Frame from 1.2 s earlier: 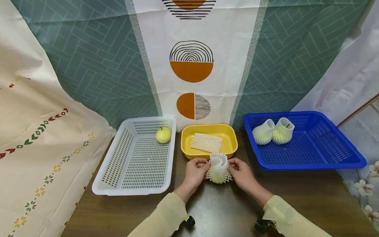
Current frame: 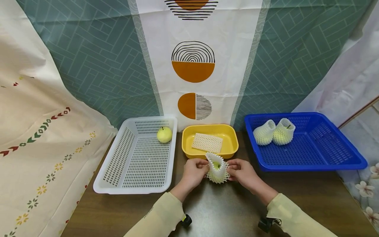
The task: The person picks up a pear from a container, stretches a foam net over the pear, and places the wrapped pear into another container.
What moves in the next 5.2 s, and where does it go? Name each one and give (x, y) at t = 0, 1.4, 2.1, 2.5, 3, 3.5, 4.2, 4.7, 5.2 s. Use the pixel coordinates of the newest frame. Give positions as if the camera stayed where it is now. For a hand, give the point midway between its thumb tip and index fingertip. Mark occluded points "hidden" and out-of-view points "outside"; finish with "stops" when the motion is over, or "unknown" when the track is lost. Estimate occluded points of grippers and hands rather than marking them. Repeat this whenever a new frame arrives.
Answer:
yellow-green pear: (219, 174) (218, 172) (216, 173) (214, 156) (214, 154) (214, 153) (212, 149) (210, 149) (209, 148)
white foam net sleeve: (218, 169) (218, 167) (216, 168) (214, 150) (213, 148) (212, 148) (210, 145) stops
left hand: (207, 166) (215, 173) (214, 171) (208, 156) (203, 152) (201, 153) (200, 146) (203, 147) (203, 148)
right hand: (225, 167) (216, 174) (214, 171) (214, 152) (213, 152) (212, 152) (212, 152) (216, 145) (218, 147)

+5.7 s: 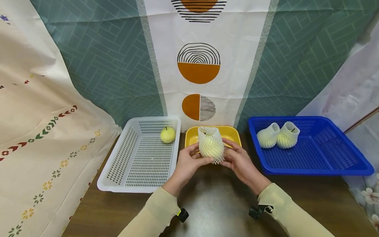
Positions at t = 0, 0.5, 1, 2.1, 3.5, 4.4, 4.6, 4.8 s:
yellow-green pear: (211, 148) (211, 147) (211, 144) (212, 143) (205, 135) (206, 137) stops
white foam net sleeve: (211, 144) (211, 143) (211, 140) (212, 137) (204, 130) (207, 132) stops
left hand: (207, 149) (205, 148) (204, 147) (200, 148) (201, 135) (198, 135) stops
right hand: (221, 145) (217, 146) (212, 146) (213, 144) (211, 137) stops

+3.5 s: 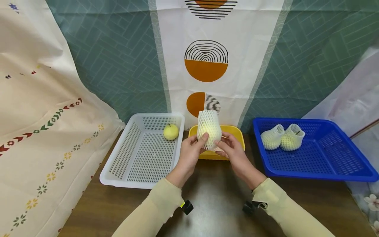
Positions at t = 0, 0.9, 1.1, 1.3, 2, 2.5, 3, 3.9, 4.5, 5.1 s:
yellow-green pear: (210, 134) (210, 136) (212, 137) (213, 137) (226, 136) (253, 124) (277, 128) (284, 149) (277, 158) (274, 152)
white foam net sleeve: (209, 129) (212, 131) (214, 132) (215, 132) (227, 131) (258, 119) (281, 124) (286, 147) (277, 153) (274, 149)
left hand: (206, 134) (203, 134) (201, 134) (202, 135) (216, 135) (235, 135) (260, 149) (267, 158) stops
right hand: (216, 136) (215, 137) (216, 137) (214, 136) (223, 136) (252, 123) (275, 129) (283, 152) (273, 158) (271, 153)

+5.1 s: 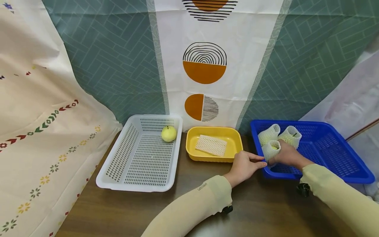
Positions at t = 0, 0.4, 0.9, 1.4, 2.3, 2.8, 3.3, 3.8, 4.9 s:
left hand: (265, 160) (265, 160) (263, 159) (240, 143) (217, 152) (207, 143) (167, 127) (129, 128) (113, 144)
right hand: (269, 155) (269, 156) (269, 153) (267, 132) (233, 154) (227, 146) (202, 132) (183, 128) (169, 128)

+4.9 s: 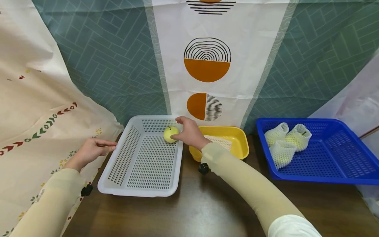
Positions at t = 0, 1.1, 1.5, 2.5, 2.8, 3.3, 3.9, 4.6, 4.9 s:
yellow-green pear: (171, 134) (170, 135) (167, 137) (164, 137) (166, 129) (176, 124) (199, 130) (210, 139) (210, 144)
left hand: (114, 146) (116, 147) (116, 147) (116, 147) (116, 147) (116, 146) (125, 139) (182, 141) (195, 146)
right hand: (171, 129) (166, 134) (166, 136) (160, 136) (161, 130) (170, 124) (194, 129) (206, 139) (206, 145)

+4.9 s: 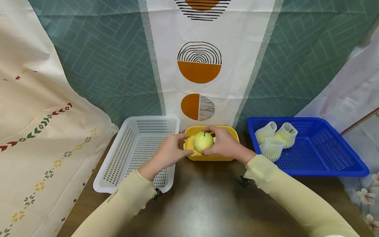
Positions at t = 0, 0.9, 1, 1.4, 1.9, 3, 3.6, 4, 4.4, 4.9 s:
yellow-green pear: (203, 142) (205, 148) (205, 148) (208, 153) (214, 161) (221, 172) stops
left hand: (189, 144) (200, 152) (201, 152) (205, 156) (211, 166) (216, 178) (219, 178) (218, 175) (209, 156) (202, 152)
right hand: (200, 143) (201, 150) (202, 150) (205, 155) (211, 163) (218, 175) (220, 175) (220, 174) (221, 165) (217, 143)

